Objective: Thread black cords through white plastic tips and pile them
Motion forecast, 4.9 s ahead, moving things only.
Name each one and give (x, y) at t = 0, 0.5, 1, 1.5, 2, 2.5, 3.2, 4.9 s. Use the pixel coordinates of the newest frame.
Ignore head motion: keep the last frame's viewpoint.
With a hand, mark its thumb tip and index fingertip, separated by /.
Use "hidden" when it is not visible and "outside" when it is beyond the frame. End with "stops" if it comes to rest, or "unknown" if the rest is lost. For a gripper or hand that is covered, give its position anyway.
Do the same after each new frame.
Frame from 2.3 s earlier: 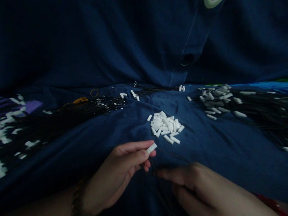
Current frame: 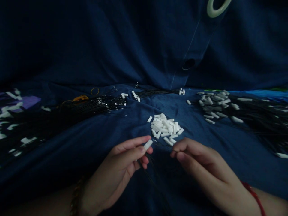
white plastic tip: (148, 144) (149, 146) (149, 145) (149, 145) (150, 145) (149, 145) (149, 145) (153, 150)
left hand: (145, 147)/(150, 138) (145, 149)/(150, 139) (146, 148)/(151, 139) (146, 147)/(150, 138) (147, 148)/(151, 139) (147, 147)/(151, 139) (147, 147)/(152, 138) (151, 151)/(155, 144)
right hand: (180, 154)/(175, 164) (179, 160)/(179, 169) (177, 159)/(177, 168) (175, 165)/(177, 174) (175, 164)/(179, 175) (175, 163)/(178, 174) (173, 164)/(176, 175) (169, 176)/(168, 187)

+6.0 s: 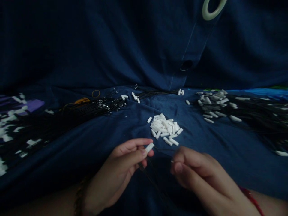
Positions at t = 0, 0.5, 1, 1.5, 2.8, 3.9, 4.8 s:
white plastic tip: (149, 148) (152, 151) (151, 151) (152, 152) (156, 158) (151, 148) (152, 149)
bunch of thin black cords: (152, 180) (153, 183) (153, 184) (154, 184) (160, 188) (155, 180) (155, 179)
left hand: (147, 148)/(152, 141) (149, 152)/(154, 144) (148, 152)/(153, 144) (151, 154)/(155, 146) (156, 160)/(160, 152) (149, 151)/(154, 143) (150, 151)/(155, 143)
right hand: (180, 162)/(180, 180) (171, 162)/(166, 168) (176, 168)/(168, 171) (171, 162)/(171, 171) (166, 164)/(166, 172) unknown

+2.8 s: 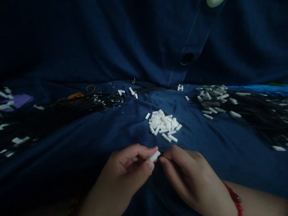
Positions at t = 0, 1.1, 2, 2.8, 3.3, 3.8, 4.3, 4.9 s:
white plastic tip: (155, 156) (149, 146) (150, 147) (151, 148) (149, 148) stops
bunch of thin black cords: (159, 187) (153, 180) (153, 179) (153, 180) (153, 182) (153, 183) (151, 178) (152, 180)
left hand: (155, 159)/(159, 150) (147, 148)/(153, 140) (148, 149)/(153, 140) (149, 151)/(154, 142) (148, 150)/(153, 141) stops

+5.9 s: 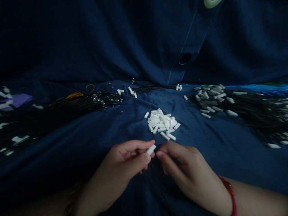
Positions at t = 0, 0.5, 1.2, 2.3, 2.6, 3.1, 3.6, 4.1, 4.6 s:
white plastic tip: (151, 149) (147, 143) (148, 145) (148, 145) (147, 145) (149, 146) (149, 146) (149, 145) (146, 152)
bunch of thin black cords: (154, 181) (151, 176) (149, 174) (151, 176) (149, 176) (150, 177) (150, 177) (150, 176) (155, 181)
left hand: (153, 153)/(154, 142) (146, 147)/(150, 137) (147, 147)/(152, 138) (146, 146)/(152, 139) (144, 147)/(150, 137) (146, 148)/(152, 140) (146, 147)/(152, 139) (146, 147)/(152, 140) (143, 157)/(153, 151)
right hand: (161, 155)/(161, 166) (164, 158)/(158, 154) (158, 182)/(152, 179) unknown

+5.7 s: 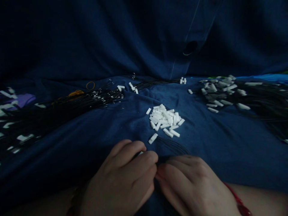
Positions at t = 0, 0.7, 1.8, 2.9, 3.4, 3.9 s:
bunch of thin black cords: (158, 189) (175, 148) stops
left hand: (154, 173)/(156, 174) (153, 181)/(162, 194) (149, 185)/(153, 193) (143, 189)/(151, 199) (147, 180)/(155, 180) (150, 184)/(157, 189)
right hand: (162, 178)/(160, 185) (169, 190)/(163, 198) (168, 186)/(165, 206) (158, 192)/(164, 207) (163, 182)/(173, 200) (167, 186)/(172, 202)

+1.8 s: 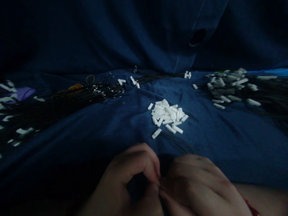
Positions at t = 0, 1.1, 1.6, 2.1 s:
left hand: (150, 182)/(155, 190) (144, 186)/(152, 197) (149, 177)/(156, 177) (151, 181)/(159, 187)
right hand: (171, 185)/(167, 204) (160, 189)/(165, 205) (166, 179)/(175, 198) (169, 184)/(175, 200)

